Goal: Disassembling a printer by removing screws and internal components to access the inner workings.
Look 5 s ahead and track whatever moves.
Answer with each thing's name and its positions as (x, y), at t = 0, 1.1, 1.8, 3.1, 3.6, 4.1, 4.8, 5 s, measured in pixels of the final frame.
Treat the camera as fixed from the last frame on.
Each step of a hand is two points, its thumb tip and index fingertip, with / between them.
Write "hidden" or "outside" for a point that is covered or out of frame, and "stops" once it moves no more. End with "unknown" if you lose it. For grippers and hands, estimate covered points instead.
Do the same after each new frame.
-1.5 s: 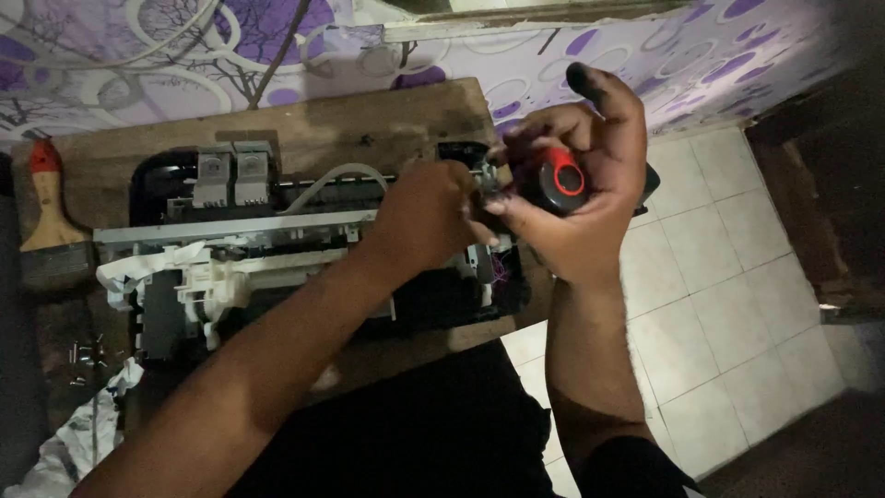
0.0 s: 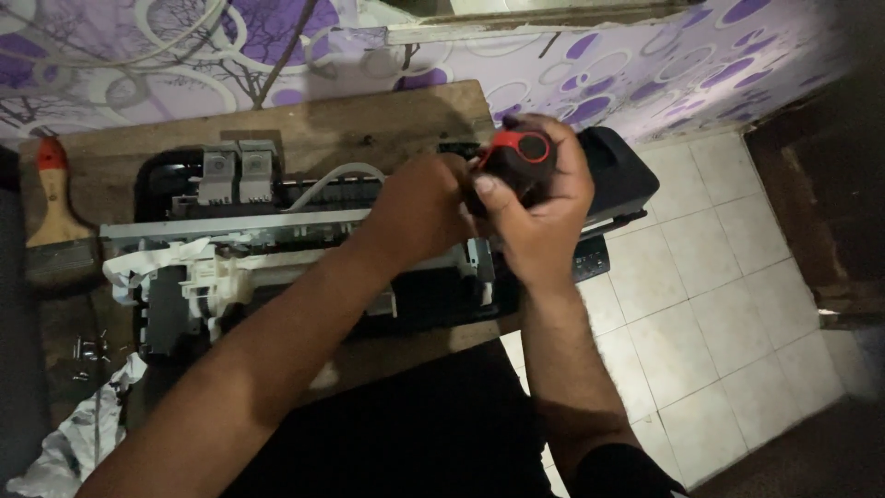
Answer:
red and black multi-bit screwdriver: (509, 169) (607, 169) (698, 236) (687, 253) (676, 257) (641, 269) (537, 324) (542, 319)
left hand: (477, 218)/(465, 204) (470, 253)/(464, 227) (444, 218)/(447, 236) (454, 235)/(445, 241) (454, 233)/(444, 241) (457, 232)/(444, 241) (457, 241)/(442, 246) (465, 232)/(451, 242)
right hand: (481, 174)/(518, 129) (590, 159)/(642, 106) (719, 231)/(741, 185) (691, 257)/(706, 208) (676, 260)/(695, 210) (637, 270)/(641, 184) (515, 339)/(493, 261) (520, 331)/(498, 253)

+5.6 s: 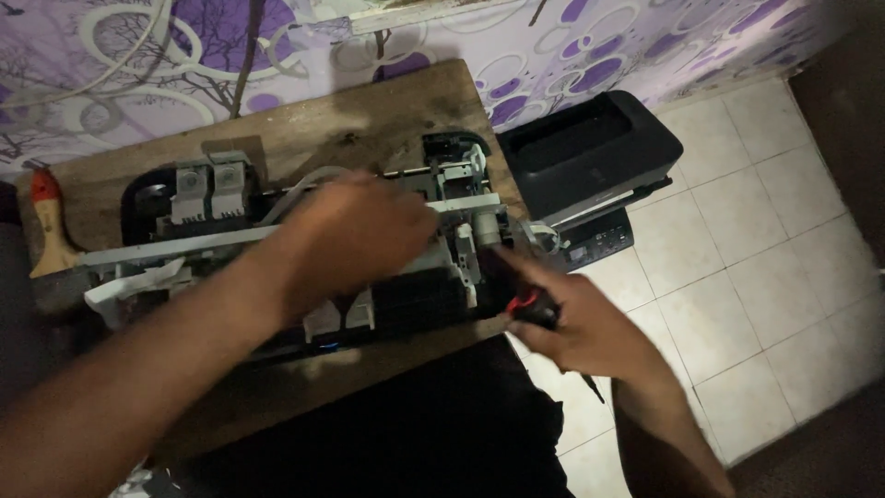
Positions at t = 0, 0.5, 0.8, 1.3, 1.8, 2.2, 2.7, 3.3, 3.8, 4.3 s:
red and black multi-bit screwdriver: (539, 315) (437, 218) (323, 135) (307, 385) (354, 425) (348, 396) (333, 395) (316, 379) (315, 385) (301, 380)
left hand: (384, 224)/(401, 233) (477, 345)/(480, 239) (350, 226)/(358, 165) (317, 467)/(297, 424) (42, 419)/(49, 400) (118, 357)/(89, 366) (110, 369)/(98, 376) (2, 445)/(2, 421) (184, 345)/(177, 313) (257, 257)/(262, 211)
right hand: (509, 326)/(490, 250) (467, 104)/(434, 77) (445, 118)/(405, 74) (397, 307)/(387, 288) (390, 429)/(372, 394) (373, 409)/(370, 373) (359, 408)/(360, 375) (348, 390)/(355, 356) (350, 404)/(354, 365) (448, 241)/(424, 226)

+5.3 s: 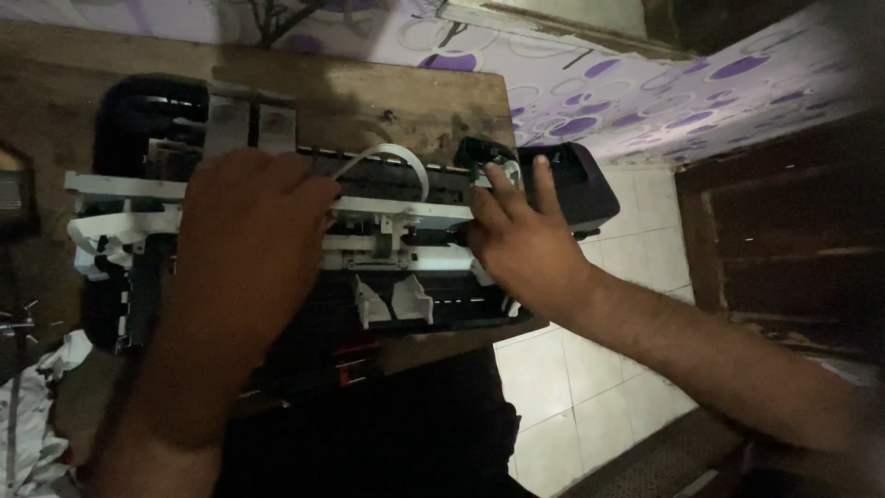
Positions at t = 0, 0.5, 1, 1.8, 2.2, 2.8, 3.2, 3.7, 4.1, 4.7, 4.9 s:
opened inkjet printer chassis: (318, 228) (314, 228) (312, 227) (312, 225) (345, 240) stops
left hand: (318, 214)/(330, 201) (316, 220)/(329, 203) (314, 222)/(329, 200) (315, 219)/(328, 203) (329, 214)/(341, 190) (380, 296)/(381, 237) (522, 396)/(526, 332) (252, 472)/(287, 446) outside outside (114, 396)/(88, 354)
right hand: (487, 235)/(480, 231) (494, 239)/(483, 234) (499, 244)/(482, 237) (512, 248)/(496, 228) (521, 245)/(519, 221) (567, 296)/(581, 286) (559, 356)/(568, 341) (380, 450)/(381, 429) (403, 406)/(395, 392) (421, 394)/(406, 381) (417, 387)/(401, 375)

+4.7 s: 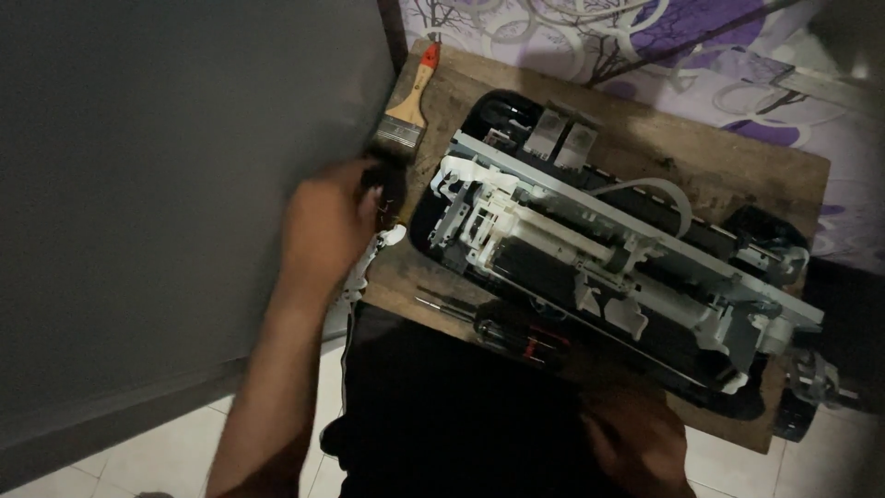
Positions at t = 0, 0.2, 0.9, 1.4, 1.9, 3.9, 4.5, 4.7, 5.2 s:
red and black multi-bit screwdriver: (514, 335) (514, 335) (514, 335) (539, 361) outside outside (844, 384) (832, 380) (811, 379)
opened inkjet printer chassis: (608, 255) (608, 255) (608, 255) (608, 255) (608, 255) (608, 255) (636, 241) stops
left hand: (373, 192)/(376, 164) (427, 266)/(426, 236) (477, 348)/(484, 306) (486, 352)/(488, 340) (574, 456)/(571, 441) (351, 221)/(354, 215) (440, 163)/(431, 181) (434, 160)/(433, 173) (448, 167)/(429, 185)
right hand: (592, 418)/(585, 396) (587, 413)/(578, 393) (582, 403)/(586, 375) (580, 408)/(586, 398) outside/(667, 423) outside (776, 390)/(826, 372) (768, 386)/(825, 375) (754, 389)/(802, 380)

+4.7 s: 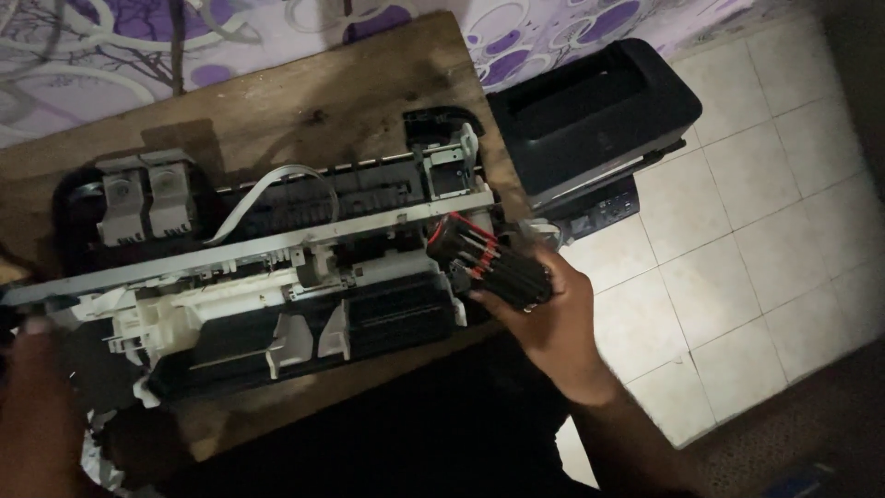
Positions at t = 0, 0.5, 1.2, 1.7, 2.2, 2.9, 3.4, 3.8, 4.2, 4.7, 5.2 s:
red and black multi-bit screwdriver: (496, 266) (493, 268) (655, 261) (622, 263) (566, 243) (515, 211) (508, 204) (487, 243) (567, 232) (560, 209) (498, 219)
left hand: (28, 326)/(66, 322) (49, 322)/(53, 351) (326, 387)/(317, 355) (482, 311)/(488, 294) (443, 343)/(441, 289) (444, 334)/(442, 284) (445, 331)/(442, 282) (446, 342)/(443, 279) (461, 338)/(467, 264) (477, 292)/(474, 290) (453, 284)/(442, 279)
right hand: (471, 298)/(497, 258) (473, 300)/(496, 266) (630, 309)/(612, 230) (564, 325)/(597, 188) (521, 276)/(587, 194) (499, 258)/(527, 177) (458, 260)/(526, 149) (466, 306)/(511, 169) (525, 265)/(641, 135) (481, 286)/(558, 124) (463, 270)/(524, 127)

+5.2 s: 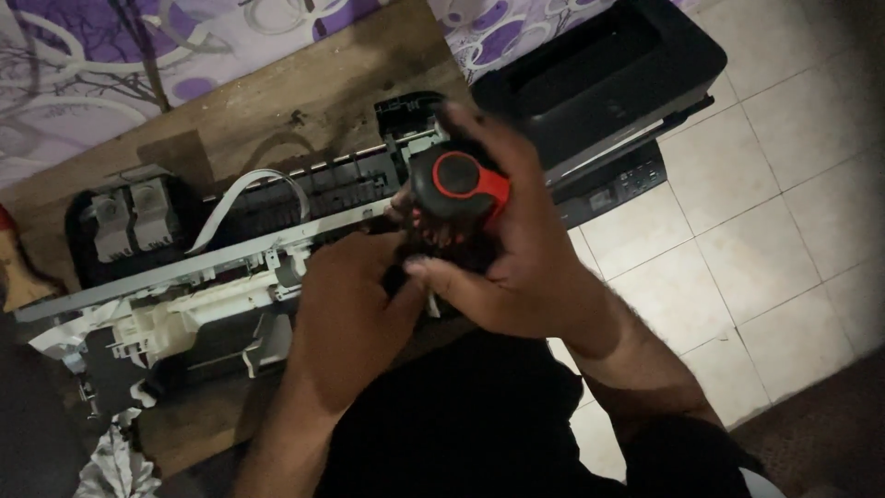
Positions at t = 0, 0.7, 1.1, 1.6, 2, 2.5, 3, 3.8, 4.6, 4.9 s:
red and black multi-bit screwdriver: (449, 210) (434, 230) (433, 233) (425, 259) (409, 271) (418, 278) (430, 272) (451, 255) (453, 237) (460, 233)
left hand: (424, 277)/(414, 273) (409, 283)/(410, 285) (406, 283)/(412, 280) (410, 287)/(415, 272) (412, 290)/(416, 266) (435, 294)/(427, 257) (475, 300)/(416, 256) (456, 293)/(431, 220) (443, 270)/(429, 244) (456, 267)/(429, 270)
right hand: (411, 266)/(455, 112) (407, 279)/(431, 161) (407, 280)/(429, 164) (394, 315)/(384, 219) (381, 311)/(355, 238) (438, 333)/(370, 277) (460, 303)/(417, 253) (473, 291)/(398, 221) (452, 271)/(420, 176) (463, 318)/(444, 166)

